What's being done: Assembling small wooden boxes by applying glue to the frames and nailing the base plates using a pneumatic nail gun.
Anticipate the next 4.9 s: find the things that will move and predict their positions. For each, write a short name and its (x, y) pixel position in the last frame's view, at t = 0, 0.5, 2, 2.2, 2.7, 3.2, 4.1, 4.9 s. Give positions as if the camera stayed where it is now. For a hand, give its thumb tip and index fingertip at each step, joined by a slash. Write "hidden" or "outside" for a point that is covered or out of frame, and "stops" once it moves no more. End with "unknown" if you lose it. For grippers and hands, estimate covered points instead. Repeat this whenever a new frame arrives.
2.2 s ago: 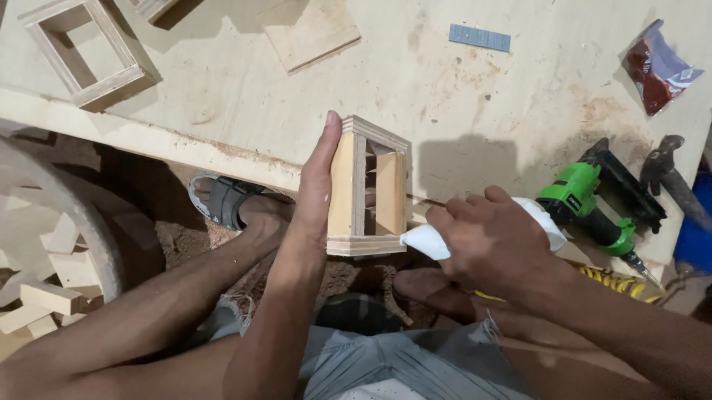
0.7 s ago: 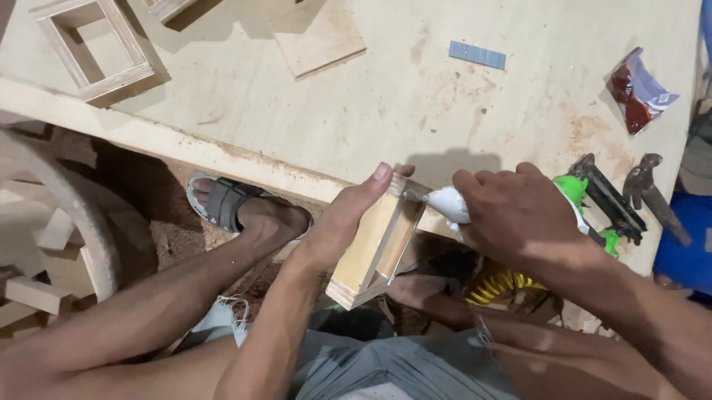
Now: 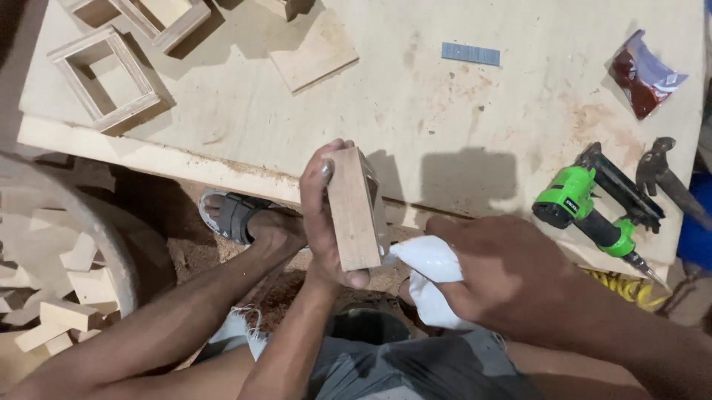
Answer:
small wooden box frame: (358, 209) (335, 209) (332, 199) (324, 200) (353, 155) (359, 154) stops
white plastic glue bag: (432, 276) (416, 269) (406, 272) (412, 252) (476, 128) (537, 129) stops
thin plywood base plate: (314, 53) (314, 53) (314, 53) (314, 53) (314, 53) (314, 53) (369, 111) (472, 134)
left hand: (362, 281)/(327, 168) (335, 295)/(299, 165) (248, 214)/(289, 133) (245, 208)/(290, 130) (304, 111)/(348, 105) (316, 102)/(262, 40) (347, 140)/(361, 144) (386, 190)/(318, 153)
right hand: (429, 281)/(425, 239) (428, 274)/(416, 224) (426, 280)/(410, 229) (429, 253)/(423, 226) (446, 146)/(495, 126) (467, 96)/(480, 65) (448, 37)/(417, 61) (492, 143)/(500, 127)

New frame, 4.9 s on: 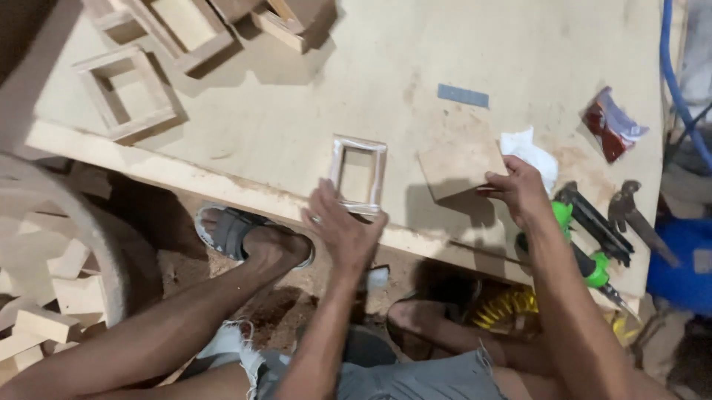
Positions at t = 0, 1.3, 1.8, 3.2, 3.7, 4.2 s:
small wooden box frame: (357, 176) (335, 148) stops
thin plywood base plate: (463, 169) (386, 216) (374, 244) (330, 206) (338, 192) (357, 164)
left hand: (383, 215)/(323, 177) (373, 290)/(302, 163) (372, 287)/(337, 206) (328, 260)/(268, 180) (324, 235)/(301, 168) (343, 207)/(322, 139)
right hand: (482, 178)/(488, 164) (418, 199)/(436, 174) (398, 231)/(402, 205) (383, 230)/(376, 184) (364, 209)/(372, 183) (364, 186)/(391, 159)

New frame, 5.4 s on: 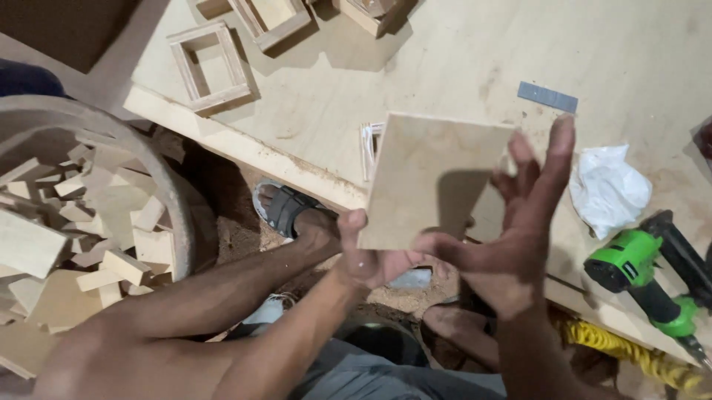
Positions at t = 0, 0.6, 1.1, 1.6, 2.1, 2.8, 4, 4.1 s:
thin plywood base plate: (432, 183) (410, 180) (434, 150) (406, 151) (403, 155) (402, 182) stops
left hand: (360, 216)/(439, 183) (340, 197)/(426, 187) (423, 202)/(393, 137) (390, 191)/(376, 128) (378, 198)/(380, 123) (406, 223)/(417, 169) (405, 227)/(429, 158) (407, 230)/(428, 158)
right hand: (421, 247)/(564, 129) (447, 186)/(489, 127) (456, 210)/(466, 70) (434, 184)/(415, 120) (428, 192)/(414, 126) (485, 251)/(509, 193) (629, 305)/(659, 255) (630, 303)/(651, 258)

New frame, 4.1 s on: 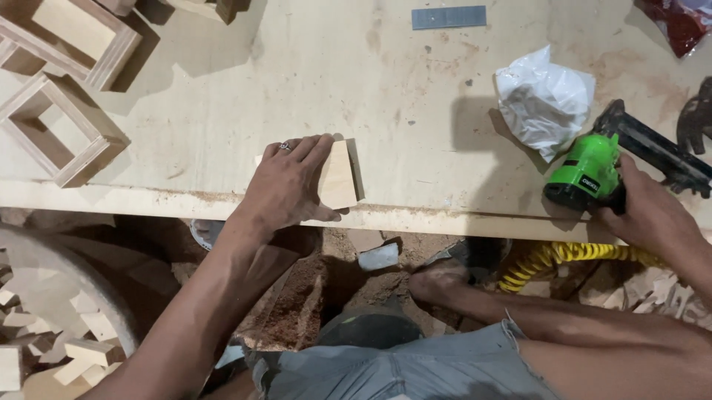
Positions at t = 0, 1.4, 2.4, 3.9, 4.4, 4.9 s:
thin plywood base plate: (319, 178) (313, 175) (313, 177) (292, 170) (315, 163) (309, 158)
green pneumatic nail gun: (612, 167) (367, 129) (377, 170) (516, 209) (398, 155) (366, 138)
left hand: (340, 222)/(332, 137) (343, 212)/(334, 136) (343, 212)/(332, 139) (298, 199)/(334, 147) (320, 199)/(322, 134) (316, 196)/(326, 129)
right hand: (601, 212)/(614, 156) (402, 153)/(402, 143) (422, 195)/(434, 185) (528, 236)/(536, 194) (417, 188)/(441, 169) (388, 169)/(415, 147)

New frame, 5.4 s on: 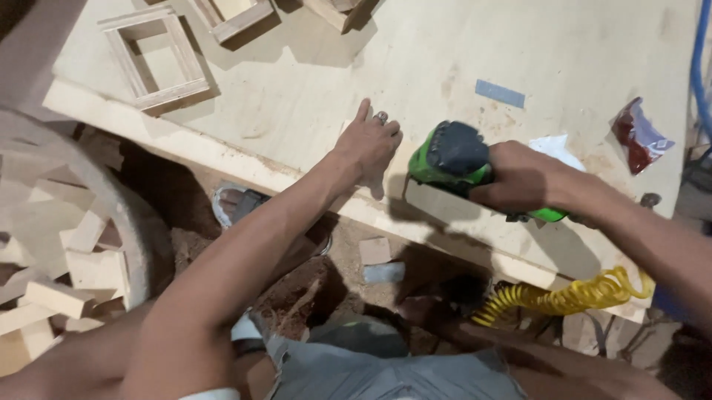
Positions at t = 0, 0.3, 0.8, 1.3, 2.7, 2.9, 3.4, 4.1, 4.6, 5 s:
thin plywood base plate: (376, 156) (376, 153) (378, 159) (376, 153) (437, 158) (437, 158) (437, 158) (417, 156) (416, 171) (437, 158)
green pneumatic nail gun: (467, 167) (476, 175) (488, 171) (468, 184) (516, 119) (519, 121) (517, 138) (548, 153) (570, 180) (546, 172)
left hand: (376, 193)/(396, 137) (386, 202)/(395, 138) (378, 195)/(397, 138) (379, 194)/(398, 137) (499, 143)/(500, 96) (503, 144)/(504, 99) (525, 165)/(507, 123) (432, 171)/(433, 105) (389, 199)/(422, 128) (489, 185)/(466, 77)
right hand: (460, 198)/(477, 196) (481, 205)/(491, 207) (489, 201)/(492, 195) (456, 213)/(472, 207) (509, 150)/(518, 138) (510, 151)/(518, 136) (507, 172)/(519, 167) (546, 180)/(560, 186) (561, 200)/(556, 181) (538, 198)/(534, 190)

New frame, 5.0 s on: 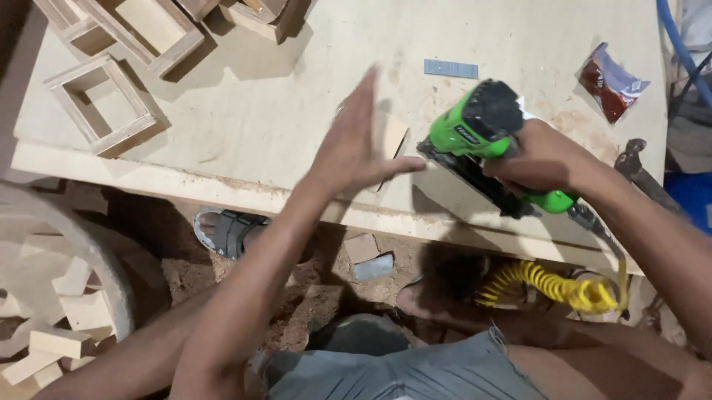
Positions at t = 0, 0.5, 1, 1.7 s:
green pneumatic nail gun: (489, 142) (461, 125) (447, 138) (567, 138)
left hand: (427, 166)/(382, 64) (426, 137)/(440, 87) (422, 156)/(431, 105) (367, 183)/(318, 110)
right hand: (486, 170)/(483, 162) (452, 152)/(455, 151) (440, 168)/(447, 168) (553, 163)/(582, 144)

